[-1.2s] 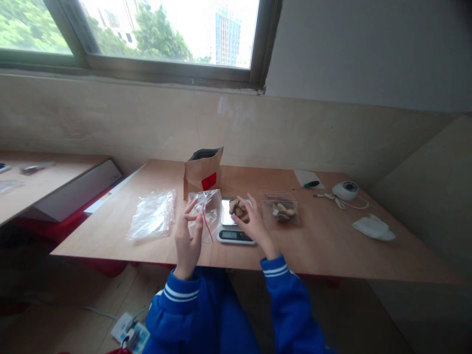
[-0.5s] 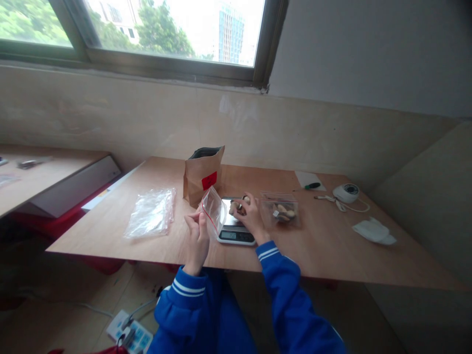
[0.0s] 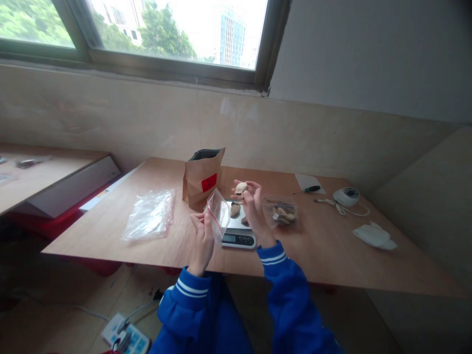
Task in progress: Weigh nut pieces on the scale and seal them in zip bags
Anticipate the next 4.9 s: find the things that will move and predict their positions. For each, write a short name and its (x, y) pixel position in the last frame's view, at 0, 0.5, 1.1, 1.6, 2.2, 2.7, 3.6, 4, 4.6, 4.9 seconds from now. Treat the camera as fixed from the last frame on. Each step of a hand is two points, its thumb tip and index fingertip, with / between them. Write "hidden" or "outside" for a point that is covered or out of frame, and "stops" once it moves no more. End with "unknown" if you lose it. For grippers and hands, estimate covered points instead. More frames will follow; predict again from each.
clear zip bag with red seal: (218, 213) (210, 216) (203, 218) (206, 220) (205, 226) (215, 231) (235, 240) (234, 243) (232, 240) (234, 246)
handful of pale and brown nut pieces: (240, 190) (209, 214) (204, 222) (207, 223) (204, 230) hidden hidden hidden hidden hidden
small dark brown nut piece: (245, 220) (246, 220) (247, 219) (211, 211) hidden hidden hidden hidden hidden hidden
oblong tan nut piece: (235, 209) (235, 209) (235, 209) (235, 209) (236, 199) (209, 236) (228, 237) (222, 241) stops
left hand: (207, 213)/(206, 217) (196, 216)/(198, 218) (186, 218)/(188, 220) (192, 219)/(196, 215) (189, 219)/(193, 223) (201, 219)/(210, 221) (219, 230)/(219, 229) (197, 227)/(204, 228) (202, 221)/(206, 221) (203, 222)/(205, 224)
right hand: (243, 191)/(246, 184) (205, 214)/(202, 206) (245, 221)/(242, 214) (219, 211)/(215, 198) (232, 201)/(236, 191) (241, 206)/(233, 197) (258, 226)/(252, 221) (274, 230)/(265, 226) (271, 230)/(263, 228) (274, 231)/(266, 231)

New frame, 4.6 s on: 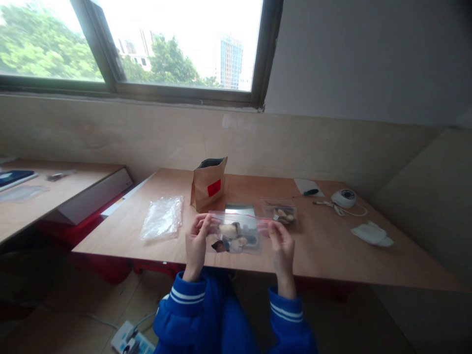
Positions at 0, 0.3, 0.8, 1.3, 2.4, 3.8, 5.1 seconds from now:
clear zip bag with red seal: (236, 233) (238, 237) (240, 234) (239, 241) (238, 244) (241, 242) (236, 238)
left hand: (210, 217)/(213, 218) (211, 217)/(213, 220) (214, 220)/(218, 223) (212, 224)/(211, 225) (216, 230)/(215, 232) (224, 228)/(226, 230) (232, 228)/(234, 230)
right hand: (269, 223)/(263, 224) (271, 224)/(265, 225) (274, 224)/(266, 223) (275, 229)/(270, 231) (268, 231)/(265, 232) (262, 229)/(259, 228) (245, 230)/(240, 230)

